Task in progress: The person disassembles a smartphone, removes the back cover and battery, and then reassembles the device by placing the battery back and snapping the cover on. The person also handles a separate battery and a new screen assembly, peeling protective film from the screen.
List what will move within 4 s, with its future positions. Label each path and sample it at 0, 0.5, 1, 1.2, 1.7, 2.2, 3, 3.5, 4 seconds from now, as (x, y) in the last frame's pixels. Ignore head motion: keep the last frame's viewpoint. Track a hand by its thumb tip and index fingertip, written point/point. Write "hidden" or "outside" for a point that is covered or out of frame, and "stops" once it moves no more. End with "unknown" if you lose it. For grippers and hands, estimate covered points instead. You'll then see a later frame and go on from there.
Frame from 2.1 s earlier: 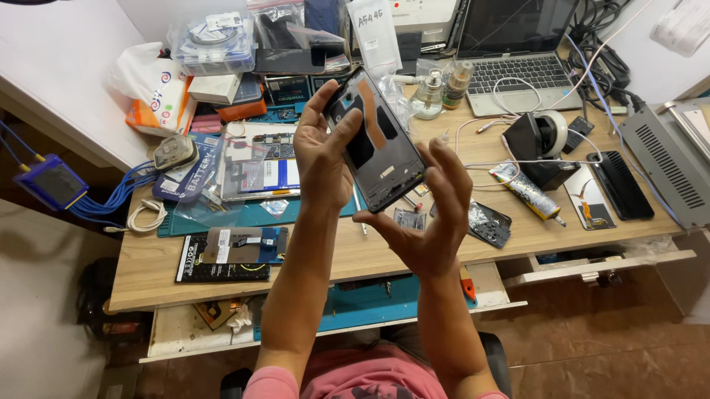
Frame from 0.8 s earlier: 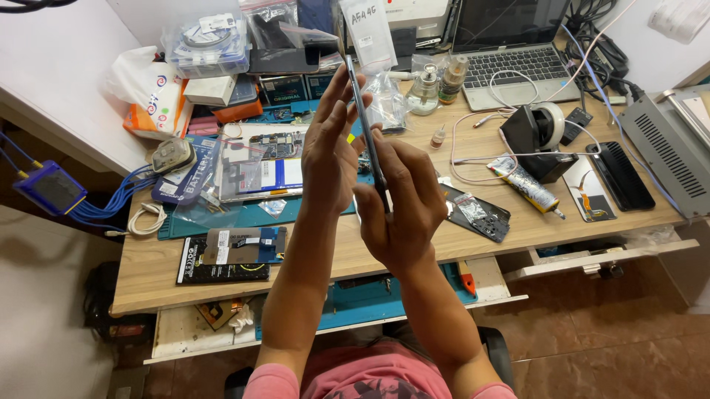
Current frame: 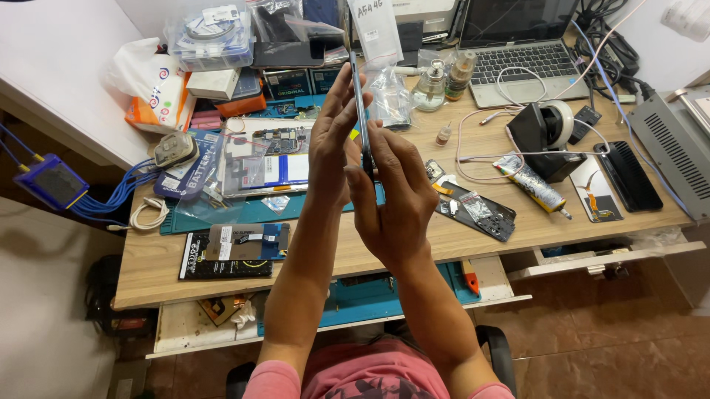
smartphone midframe with orange flex cable: (362, 117) (359, 124) (361, 119) (362, 107) (360, 104) (359, 111) (362, 127) (355, 153) (354, 255)
left hand: (356, 105)/(348, 68) (352, 111)/(346, 77) (354, 104)/(345, 69) (355, 92)/(349, 53) (353, 87)/(348, 51) (340, 88)/(345, 55) (319, 93)/(361, 77) (351, 135)/(334, 98) (361, 272)/(389, 225)
right hand: (357, 166)/(367, 129) (357, 175)/(364, 140) (358, 171)/(367, 135) (359, 163)/(369, 124) (355, 158)/(368, 120) (349, 158)/(367, 138) (356, 182)/(402, 161) (368, 221)/(381, 191) (421, 236)/(420, 229)

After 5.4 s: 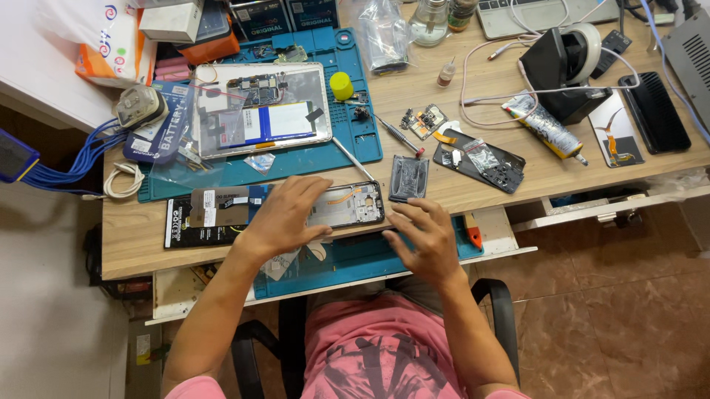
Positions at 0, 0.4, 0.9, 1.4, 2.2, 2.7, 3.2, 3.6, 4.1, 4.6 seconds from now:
left hand: (329, 231)/(332, 184) (315, 232)/(309, 186) (309, 233)/(306, 186) (310, 232)/(305, 186) (306, 233)/(299, 189) (306, 231)/(298, 189) (303, 236)/(296, 191) (302, 235)/(296, 191) stops
right hand: (385, 228)/(386, 216) (374, 233)/(376, 216) (373, 234)/(376, 216) (374, 232)/(377, 217) (348, 240)/(370, 198) (348, 234)/(370, 196) (348, 234)/(368, 195) (349, 232)/(367, 196) (369, 231)/(373, 225) (372, 231)/(374, 226)

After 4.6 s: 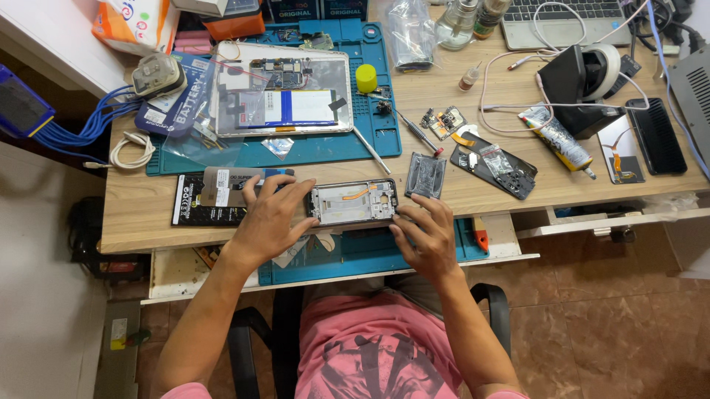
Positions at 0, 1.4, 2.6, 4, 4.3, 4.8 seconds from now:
smartphone midframe with orange flex cable: (353, 203) (349, 206) (383, 231) (394, 239) (400, 241) (400, 241)
left hand: (312, 220)/(314, 182) (316, 234)/(320, 190) (395, 231)/(390, 210) (403, 240)/(401, 231) (412, 241)/(409, 236) (405, 240)/(404, 234)
right hand: (390, 224)/(392, 219) (379, 222)/(383, 211) (390, 236)/(390, 242) (393, 248)/(401, 257) (411, 236)/(403, 240) (415, 233)/(405, 236)

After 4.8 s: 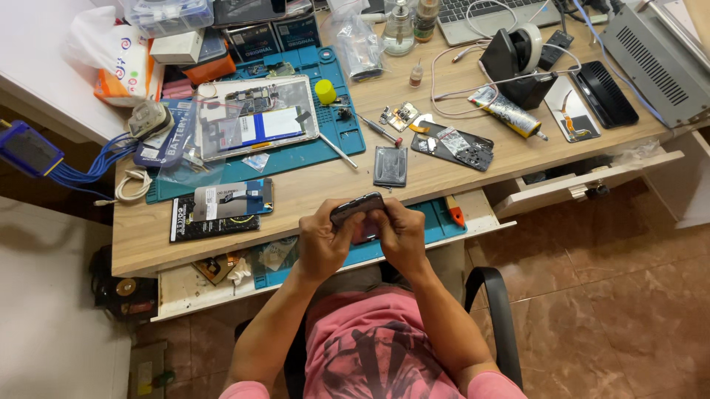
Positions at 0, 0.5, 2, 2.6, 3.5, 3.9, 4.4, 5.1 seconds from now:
smartphone midframe with orange flex cable: (359, 216) (348, 209) (365, 236) (376, 238) (354, 218) (353, 206) (353, 199) (353, 200)
left hand: (361, 212)/(359, 207) (341, 201)/(335, 197) (356, 244)/(360, 239) (359, 254)/(366, 239) (363, 215)/(358, 211) (348, 199)/(345, 198) (352, 204)/(335, 178) (359, 213)/(342, 172)
right hand: (374, 208)/(367, 213) (363, 219)/(366, 214) (383, 221)/(376, 215) (392, 227)/(386, 220) (366, 212)/(366, 212) (358, 211)/(367, 213) (355, 213)/(365, 198) (370, 196)/(364, 200)

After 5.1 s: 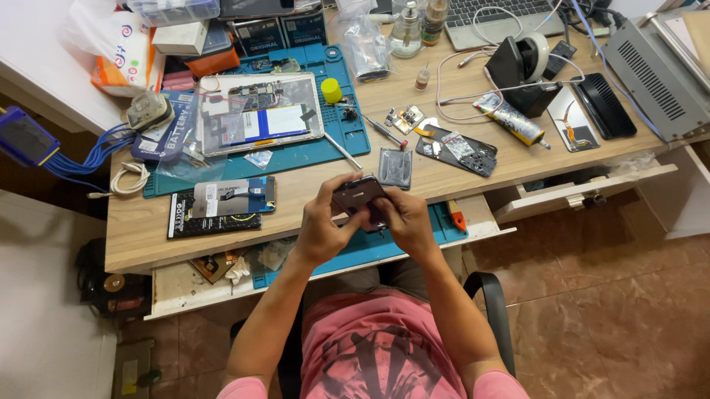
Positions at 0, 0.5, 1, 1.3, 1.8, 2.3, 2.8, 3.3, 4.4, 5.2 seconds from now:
smartphone midframe with orange flex cable: (362, 201) (363, 205) (363, 206) (365, 206) (355, 190) (356, 190) (341, 184) (341, 184) (382, 224) (377, 230)
left hand: (368, 213)/(353, 172) (366, 199)/(361, 187) (366, 199)/(359, 186) (367, 199)/(361, 189) (354, 191)/(336, 169) (358, 196)/(336, 173) (341, 186)/(313, 171) (337, 186)/(311, 171) (350, 234)/(355, 241) (346, 253)/(357, 251)
right hand: (378, 197)/(372, 201) (375, 198)/(371, 203) (376, 200)/(372, 204) (374, 199)/(370, 204) (363, 202)/(371, 191) (359, 211)/(371, 194) (378, 213)/(389, 172) (364, 212)/(379, 174) (392, 200)/(443, 184) (396, 210)/(418, 191)

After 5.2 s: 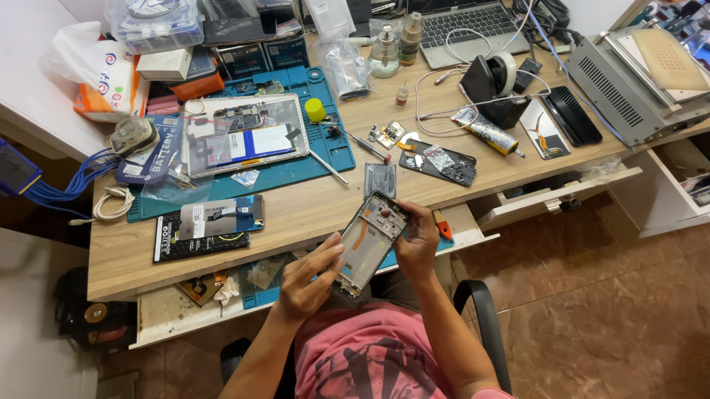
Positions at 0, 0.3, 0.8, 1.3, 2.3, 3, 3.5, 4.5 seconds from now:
smartphone midframe with orange flex cable: (365, 244) (356, 239) (335, 228) (321, 220) (321, 212) stops
left hand: (336, 268)/(346, 266) (323, 251)/(331, 251) (326, 258)/(316, 219) (317, 244)/(307, 209) (306, 233)/(294, 192) (298, 236)/(284, 192) (291, 236)/(281, 193) (297, 237)/(283, 194)
right hand: (383, 223)/(403, 204) (386, 222)/(395, 205) (374, 221)/(373, 216) (360, 229)/(361, 218) (350, 231)/(356, 215) (338, 232)/(351, 194) (343, 235)/(354, 205) (347, 232)/(357, 216)

